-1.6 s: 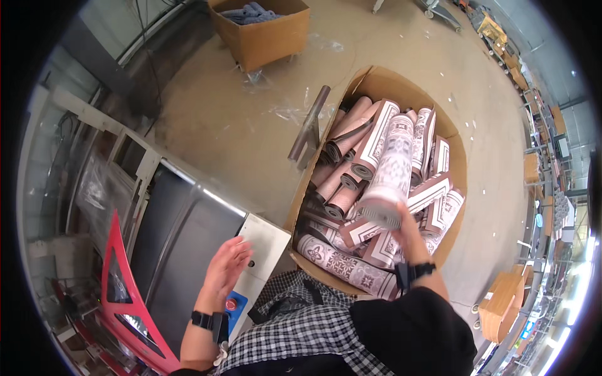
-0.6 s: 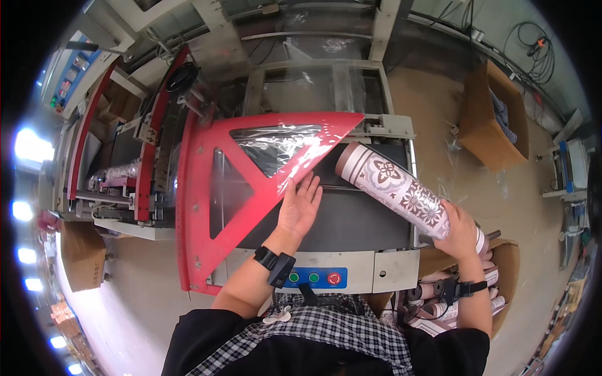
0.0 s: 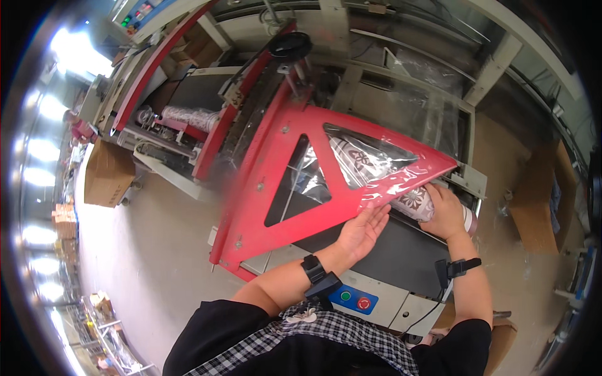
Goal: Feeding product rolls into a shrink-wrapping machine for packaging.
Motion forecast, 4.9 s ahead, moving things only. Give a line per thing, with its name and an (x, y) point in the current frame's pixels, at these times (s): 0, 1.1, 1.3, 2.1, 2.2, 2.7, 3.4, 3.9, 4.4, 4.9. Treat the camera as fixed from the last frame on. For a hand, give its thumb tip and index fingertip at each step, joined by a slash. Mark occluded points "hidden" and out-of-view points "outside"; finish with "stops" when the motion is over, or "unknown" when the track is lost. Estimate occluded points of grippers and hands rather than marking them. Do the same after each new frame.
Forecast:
rolled pink patterned mat: (395, 183) (315, 166) (311, 154) hidden hidden hidden (187, 115) stops
rolled pink patterned mat: hidden hidden hidden outside outside outside (493, 289) (464, 245) (389, 177) (329, 158)
left hand: (369, 204)/(377, 202) (364, 206)/(369, 203) (351, 210)/(357, 208) (357, 201)/(357, 205) (370, 217)/(370, 219) (403, 278)/(403, 273) (439, 297)/(445, 283) (352, 194)/(365, 189) (358, 201)/(369, 200) (238, 185)/(232, 173)
right hand: (425, 221)/(428, 184) (380, 197)/(387, 185) (372, 205)/(373, 194) (445, 368)/outside (446, 370)/outside outside (419, 334)/(462, 310) (470, 287)/(485, 257) (444, 231)/(447, 195) (427, 220)/(445, 195)

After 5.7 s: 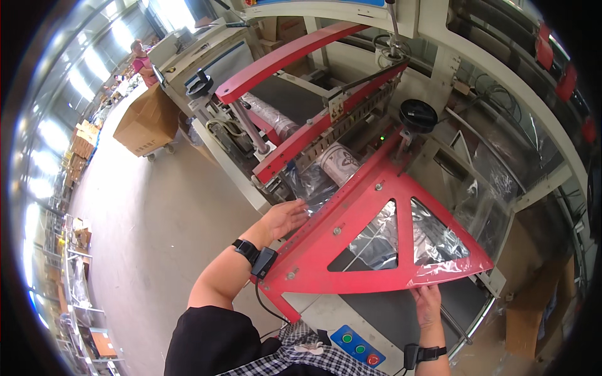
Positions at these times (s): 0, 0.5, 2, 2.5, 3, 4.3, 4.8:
rolled pink patterned mat: (376, 202) (339, 211) stops
rolled pink patterned mat: hidden hidden hidden outside (448, 357) (411, 249) (271, 118)
left hand: (300, 200)/(309, 204) (310, 205)/(314, 209) outside/(359, 372) outside outside/(444, 353) (413, 281)/(419, 282) (400, 279)/(408, 281)
right hand: (425, 284)/(428, 269) (416, 283)/(412, 280) outside outside outside (446, 297)/(460, 292) (430, 291)/(434, 280)

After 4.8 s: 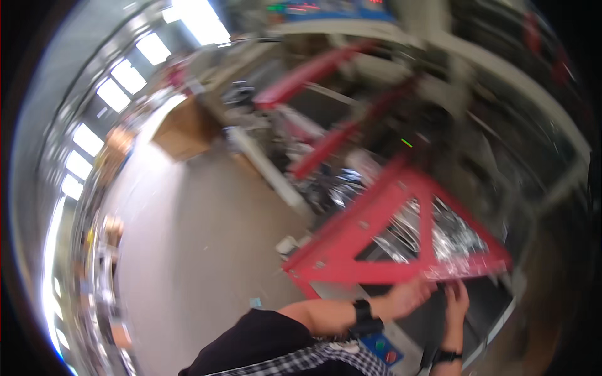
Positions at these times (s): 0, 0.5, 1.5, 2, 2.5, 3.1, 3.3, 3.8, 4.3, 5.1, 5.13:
rolled pink patterned mat: hidden outside outside (466, 348) (500, 317) (457, 251) (452, 249) (306, 133) stops
left hand: (421, 274)/(429, 277) (423, 284)/(428, 282) outside (448, 372)/(453, 365) (431, 265)/(441, 268) (439, 271)/(447, 273) (441, 272)/(448, 274) (446, 270)/(456, 271) (454, 270)/(464, 271) (466, 267)/(474, 270) (465, 268)/(474, 271)
right hand: (451, 289)/(455, 278) outside outside outside (489, 354)/(510, 331) (469, 297)/(487, 269) (477, 306)/(500, 286) (484, 282)/(494, 272) (496, 275)/(508, 258) (491, 271)/(498, 252) (494, 270)/(502, 252)

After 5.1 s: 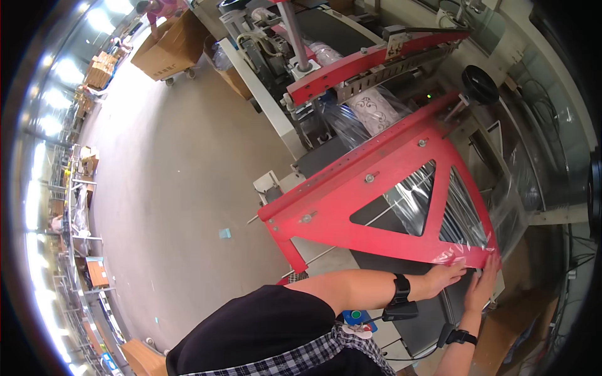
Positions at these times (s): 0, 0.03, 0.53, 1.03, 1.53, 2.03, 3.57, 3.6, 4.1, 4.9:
rolled pink patterned mat: hidden hidden hidden hidden hidden outside (456, 305) (458, 299) (445, 225) (414, 167)
left hand: (462, 260)/(466, 264) (462, 261)/(466, 264) (462, 263)/(465, 268) (468, 263)/(468, 268) (434, 309)/(435, 306) (407, 351)/(405, 346) (459, 297)/(456, 301) (459, 292)/(457, 294) (441, 260)/(444, 251) (449, 266)/(454, 256)
right hand: (482, 273)/(494, 258) (485, 273)/(497, 259) (473, 272)/(484, 256) (490, 276)/(505, 264) (437, 347)/(452, 349) outside (463, 366)/(463, 355) (469, 359)/(467, 348) (465, 292)/(463, 291) (472, 271)/(485, 260)

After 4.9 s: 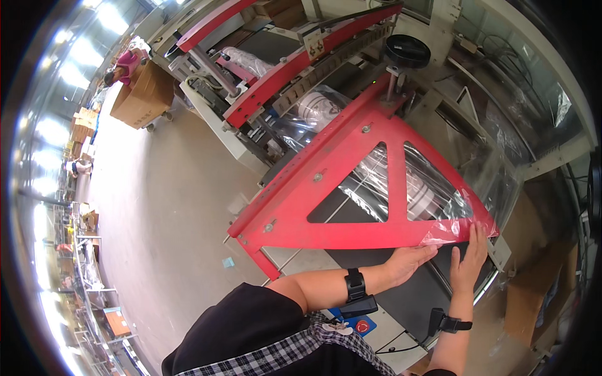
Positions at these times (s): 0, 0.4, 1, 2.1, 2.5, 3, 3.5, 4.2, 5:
rolled pink patterned mat: hidden hidden hidden hidden outside outside outside (474, 311) (431, 213)
left hand: (432, 246)/(436, 234) (435, 244)/(439, 235) (444, 235)/(451, 234) (462, 276)/(465, 271) (413, 342)/(415, 335) (400, 370)/(402, 363) outside (429, 261)/(433, 258) (427, 240)/(435, 254)
right hand: (462, 245)/(474, 230) (467, 249)/(476, 236) (471, 240)/(481, 222) (476, 314)/(492, 307) outside outside outside (459, 345)/(486, 325) (461, 287)/(483, 275)

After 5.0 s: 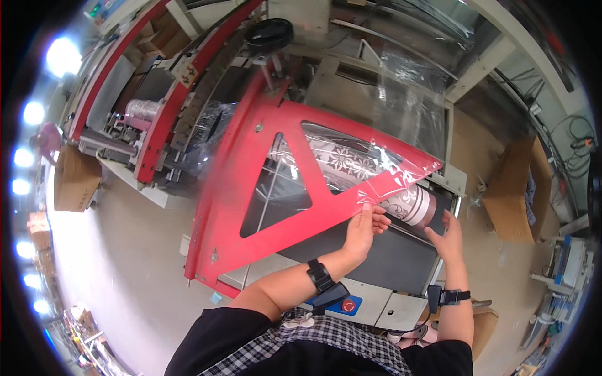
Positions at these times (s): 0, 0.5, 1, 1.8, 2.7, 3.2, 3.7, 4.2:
rolled pink patterned mat: (362, 177) (301, 150) (301, 150) (301, 150) hidden hidden hidden hidden
left hand: (367, 204)/(383, 213) (377, 202)/(393, 212) (384, 201)/(395, 209) (402, 191)/(411, 205) (412, 234)/(409, 237) (402, 311)/(401, 308) (402, 327)/(400, 324) (413, 353)/(407, 350)
right hand: (427, 230)/(445, 209) (415, 210)/(415, 199) (431, 186)/(433, 167) (425, 183)/(428, 164) (430, 207)/(437, 188) (403, 352)/(412, 358) outside outside

